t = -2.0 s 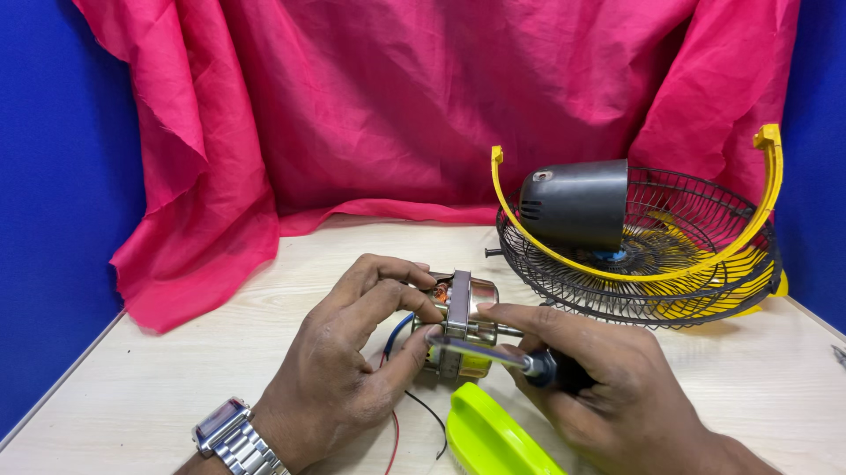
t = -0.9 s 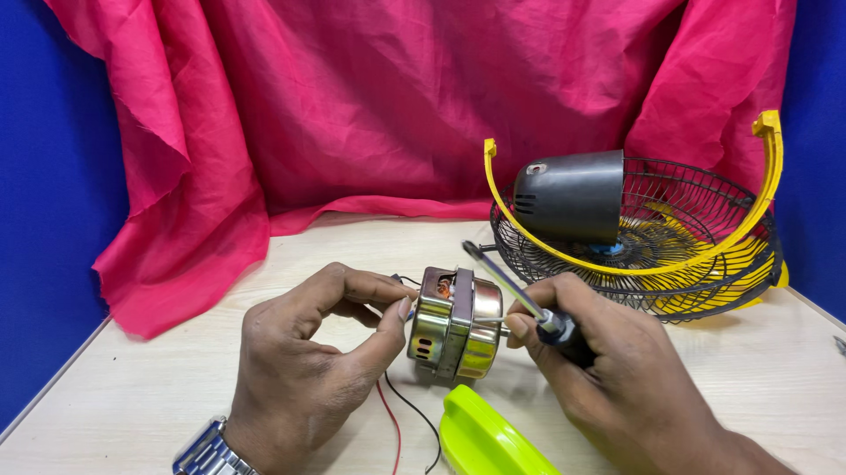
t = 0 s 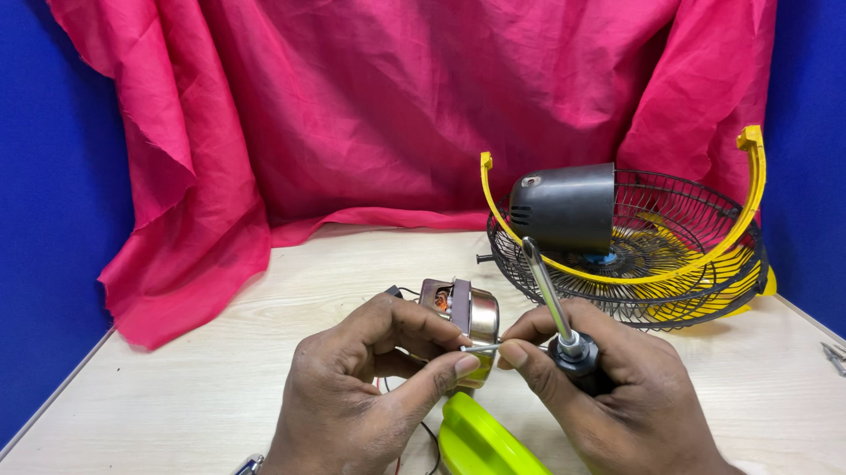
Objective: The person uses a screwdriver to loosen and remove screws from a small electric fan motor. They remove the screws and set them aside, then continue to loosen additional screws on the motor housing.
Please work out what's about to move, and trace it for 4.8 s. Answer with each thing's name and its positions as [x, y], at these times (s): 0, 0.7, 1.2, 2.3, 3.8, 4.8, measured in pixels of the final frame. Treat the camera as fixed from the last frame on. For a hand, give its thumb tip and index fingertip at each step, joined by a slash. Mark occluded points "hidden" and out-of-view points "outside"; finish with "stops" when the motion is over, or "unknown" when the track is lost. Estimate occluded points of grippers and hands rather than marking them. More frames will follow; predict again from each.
black-handled screwdriver: [571, 346] [551, 334] [551, 332] [557, 330] [573, 332] [566, 328]
left hand: [467, 366]/[455, 341] [466, 371]/[461, 349] [466, 370]/[458, 346] [467, 367]/[455, 342] [462, 361]/[451, 341] [477, 380]/[468, 344]
right hand: [516, 362]/[516, 347] [514, 357]/[515, 368] [514, 354]/[512, 367] [514, 358]/[515, 357] [522, 375]/[520, 337] [523, 359]/[519, 361]

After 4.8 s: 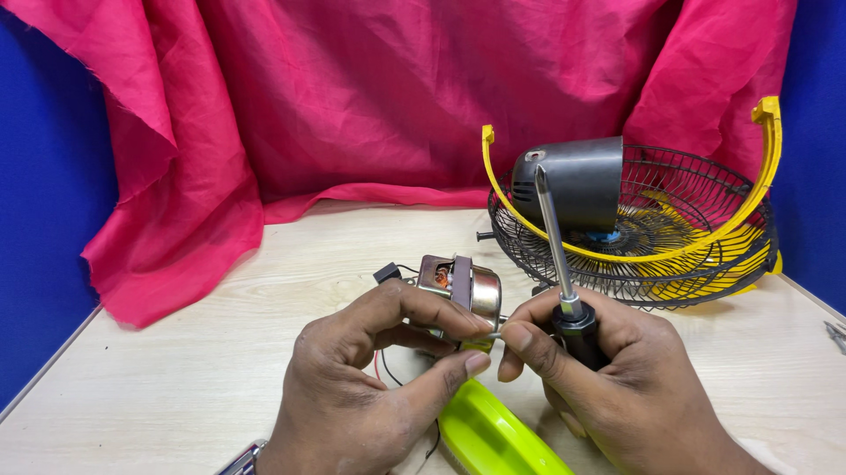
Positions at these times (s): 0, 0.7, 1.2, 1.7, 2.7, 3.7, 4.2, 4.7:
black-handled screwdriver: [571, 311] [575, 317] [575, 316] [575, 313] [585, 310] [591, 308] [655, 288] outside
long silver screw: [490, 336] [494, 342] [486, 338] [495, 336] [494, 333] [500, 324] [573, 304] hidden
left hand: [480, 365]/[471, 327] [478, 373]/[475, 349] [449, 320]/[457, 328] [473, 374]/[472, 347] [479, 376]/[492, 341] [459, 375]/[471, 368] [411, 312]/[418, 309] [432, 331]/[438, 325]
right hand: [526, 343]/[521, 345] [518, 349]/[517, 341] [518, 345]/[519, 335] [519, 344]/[520, 334] [528, 339]/[529, 324] [534, 336]/[535, 322] [614, 334]/[619, 312] [813, 356]/[837, 362]

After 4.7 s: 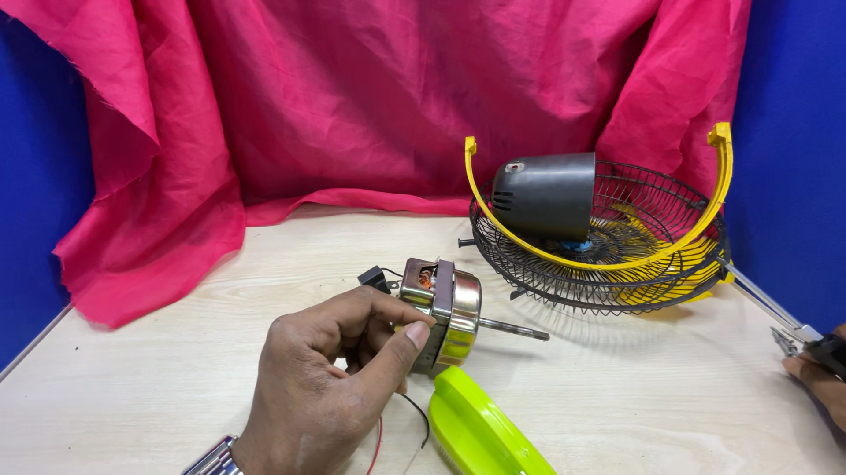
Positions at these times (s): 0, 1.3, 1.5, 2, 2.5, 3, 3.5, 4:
black-handled screwdriver: [809, 339] [543, 321] [544, 314] [526, 302] [531, 300] [574, 343] [564, 356] [562, 355]
metal fan motor with wires: [439, 314] [449, 328] [453, 323] [438, 329] stops
left hand: [419, 335]/[424, 329] [419, 368]/[419, 262] [434, 355]/[426, 261] [415, 299]/[390, 300] [400, 317]/[394, 246] [407, 333]/[423, 273] [411, 336]/[427, 275] [410, 342]/[425, 277]
right hand: [771, 362]/[792, 367] [522, 364]/[523, 329] [508, 344]/[502, 324] [496, 339]/[498, 326] [506, 329]/[506, 317] [587, 374]/[583, 338] [588, 387]/[573, 352] [585, 388]/[568, 349]

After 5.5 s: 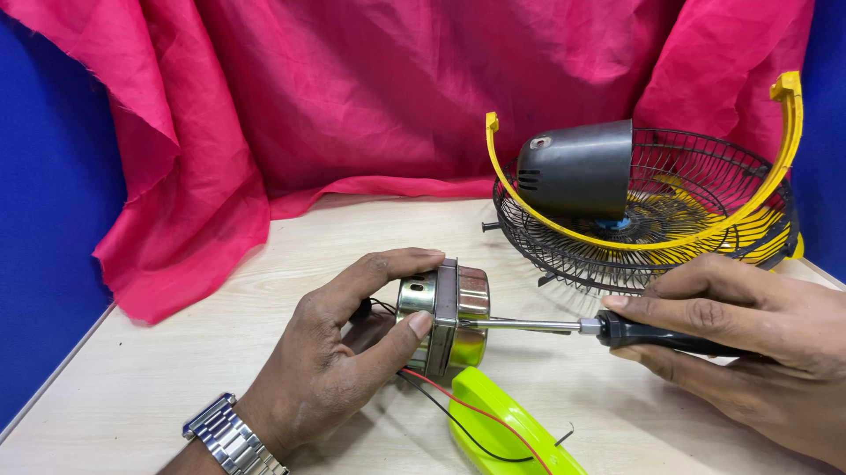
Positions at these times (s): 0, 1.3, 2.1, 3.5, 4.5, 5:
black-handled screwdriver: [601, 327] [599, 342] [600, 335] [598, 347] [593, 348] [587, 348]
left hand: [421, 327]/[438, 265] [418, 319]/[442, 264] [421, 318]/[445, 265] [415, 315]/[446, 267] [410, 313]/[441, 270] [414, 306]/[445, 270]
right hand: [645, 351]/[610, 291] [642, 361]/[619, 336] [656, 349]/[632, 326] [647, 375]/[630, 338] [651, 376]/[623, 331] [640, 363]/[621, 347]

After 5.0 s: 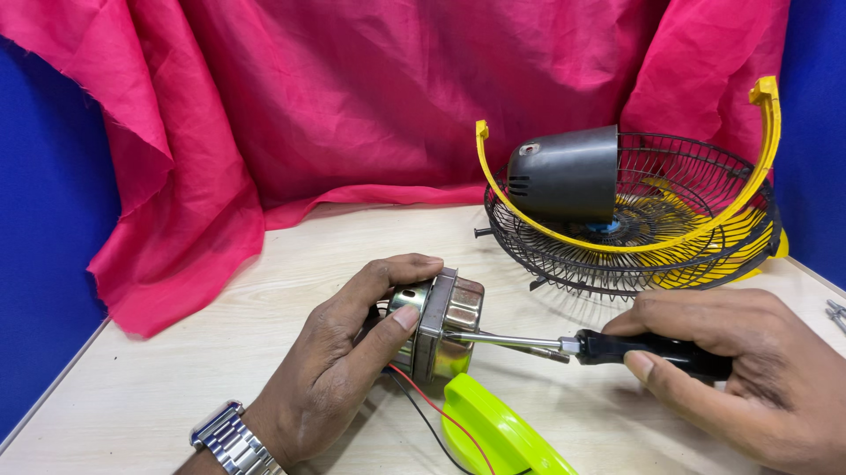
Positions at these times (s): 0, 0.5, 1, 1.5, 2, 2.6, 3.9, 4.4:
right hand: [633, 361]/[614, 346] [635, 380]/[622, 361] [615, 395]/[626, 346] [628, 385]/[616, 368] [639, 364]/[616, 367] [626, 386]/[607, 350] [630, 368]/[627, 374] [623, 390]/[604, 362]

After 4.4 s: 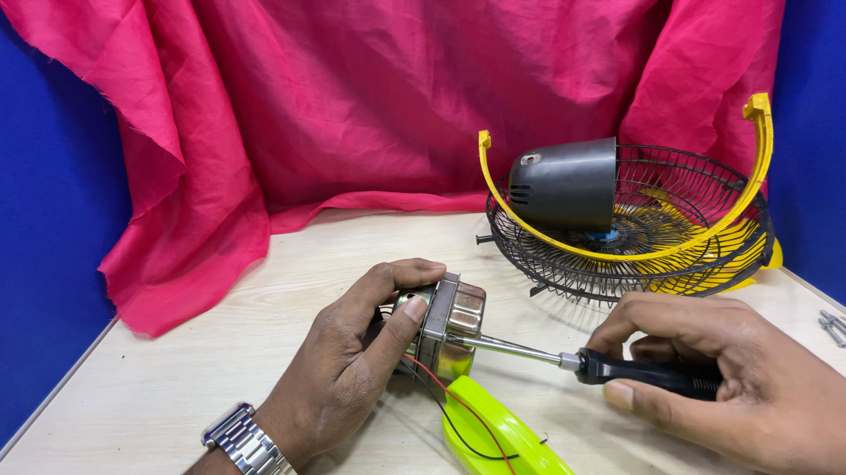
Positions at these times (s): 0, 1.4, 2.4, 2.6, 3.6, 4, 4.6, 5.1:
black-handled screwdriver: [582, 364] [585, 360] [586, 361] [583, 368] [603, 384] [580, 356] [588, 345] [585, 346]
left hand: [415, 305]/[440, 277] [414, 307]/[440, 277] [415, 314]/[444, 279] [416, 315]/[442, 278] [419, 316]/[445, 280] [411, 304]/[437, 278] [408, 321]/[437, 278] [406, 320]/[438, 277]
right hand: [622, 394]/[604, 366] [641, 383]/[623, 368] [634, 397]/[617, 362] [633, 404]/[623, 366] [636, 416]/[617, 382] [620, 392]/[614, 352] [643, 369]/[632, 352] [625, 381]/[616, 344]

